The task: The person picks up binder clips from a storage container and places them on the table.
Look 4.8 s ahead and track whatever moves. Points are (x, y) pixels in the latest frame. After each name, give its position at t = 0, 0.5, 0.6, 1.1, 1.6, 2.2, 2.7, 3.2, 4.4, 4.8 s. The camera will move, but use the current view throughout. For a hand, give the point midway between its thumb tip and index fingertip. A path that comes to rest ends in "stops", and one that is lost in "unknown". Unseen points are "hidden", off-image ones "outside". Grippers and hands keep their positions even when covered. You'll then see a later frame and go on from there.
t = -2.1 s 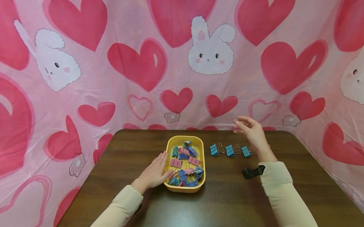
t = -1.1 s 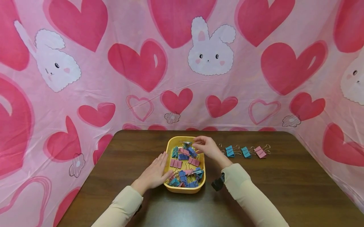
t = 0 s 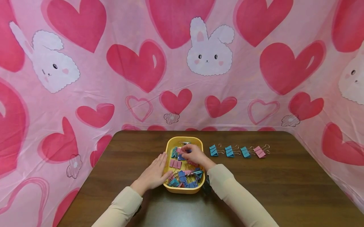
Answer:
pink binder clip: (181, 151) (179, 154) (178, 154) (180, 155) (187, 149) (222, 132) (256, 130) (277, 140) (275, 152) (275, 152)
right hand: (181, 153) (179, 155) (179, 155) (184, 151) (191, 145) (229, 129) (264, 129) (284, 140) (281, 155) (283, 147)

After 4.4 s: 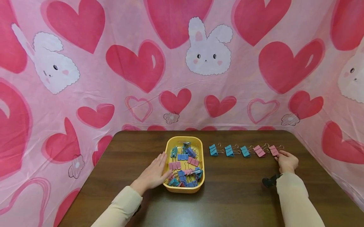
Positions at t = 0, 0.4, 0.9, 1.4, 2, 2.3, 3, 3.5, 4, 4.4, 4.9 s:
pink binder clip: (175, 165) (175, 165) (175, 165) (175, 165) (175, 165) (175, 165) (175, 165) (175, 165) (176, 164) (180, 156) (193, 150)
right hand: (280, 154) (282, 146) (257, 129) (224, 127) (191, 137) (182, 142) (172, 154) (171, 158) (174, 159) (179, 149) (199, 143)

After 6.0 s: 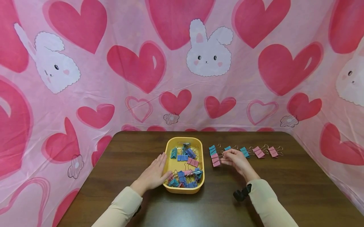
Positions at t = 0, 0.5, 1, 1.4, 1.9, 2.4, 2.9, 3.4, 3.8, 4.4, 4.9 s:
right hand: (224, 156) (223, 157) (223, 156) (227, 154) (222, 141) (206, 134) (188, 137) (184, 141) (184, 143) (185, 144) (189, 140)

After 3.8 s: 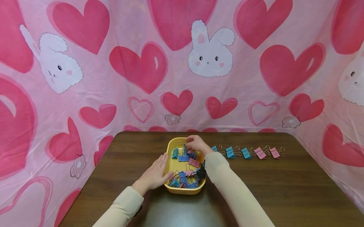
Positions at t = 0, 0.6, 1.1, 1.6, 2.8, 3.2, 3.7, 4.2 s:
teal binder clip: (187, 147) (188, 146) (191, 143) (202, 137) (224, 150) (231, 157) (232, 163) (232, 163)
right hand: (185, 144) (187, 144) (190, 141) (202, 134) (228, 147) (236, 156) (236, 162) (237, 164)

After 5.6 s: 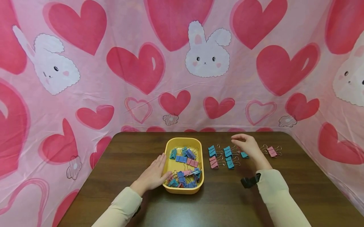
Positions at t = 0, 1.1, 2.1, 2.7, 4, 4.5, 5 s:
teal binder clip: (173, 154) (173, 154) (173, 154) (172, 153) (182, 143) (203, 142) (226, 141)
right hand: (233, 140) (184, 137) (174, 151) (175, 150) (190, 138) (213, 137) (236, 136)

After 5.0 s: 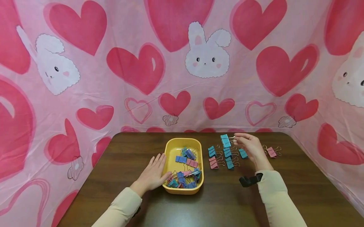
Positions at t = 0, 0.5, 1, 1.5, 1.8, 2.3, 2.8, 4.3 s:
teal binder clip: (226, 141) (242, 146) (247, 157) (244, 164) stops
right hand: (236, 136) (254, 142) (257, 153) (254, 159) (257, 158) (254, 140) (232, 126) (180, 146)

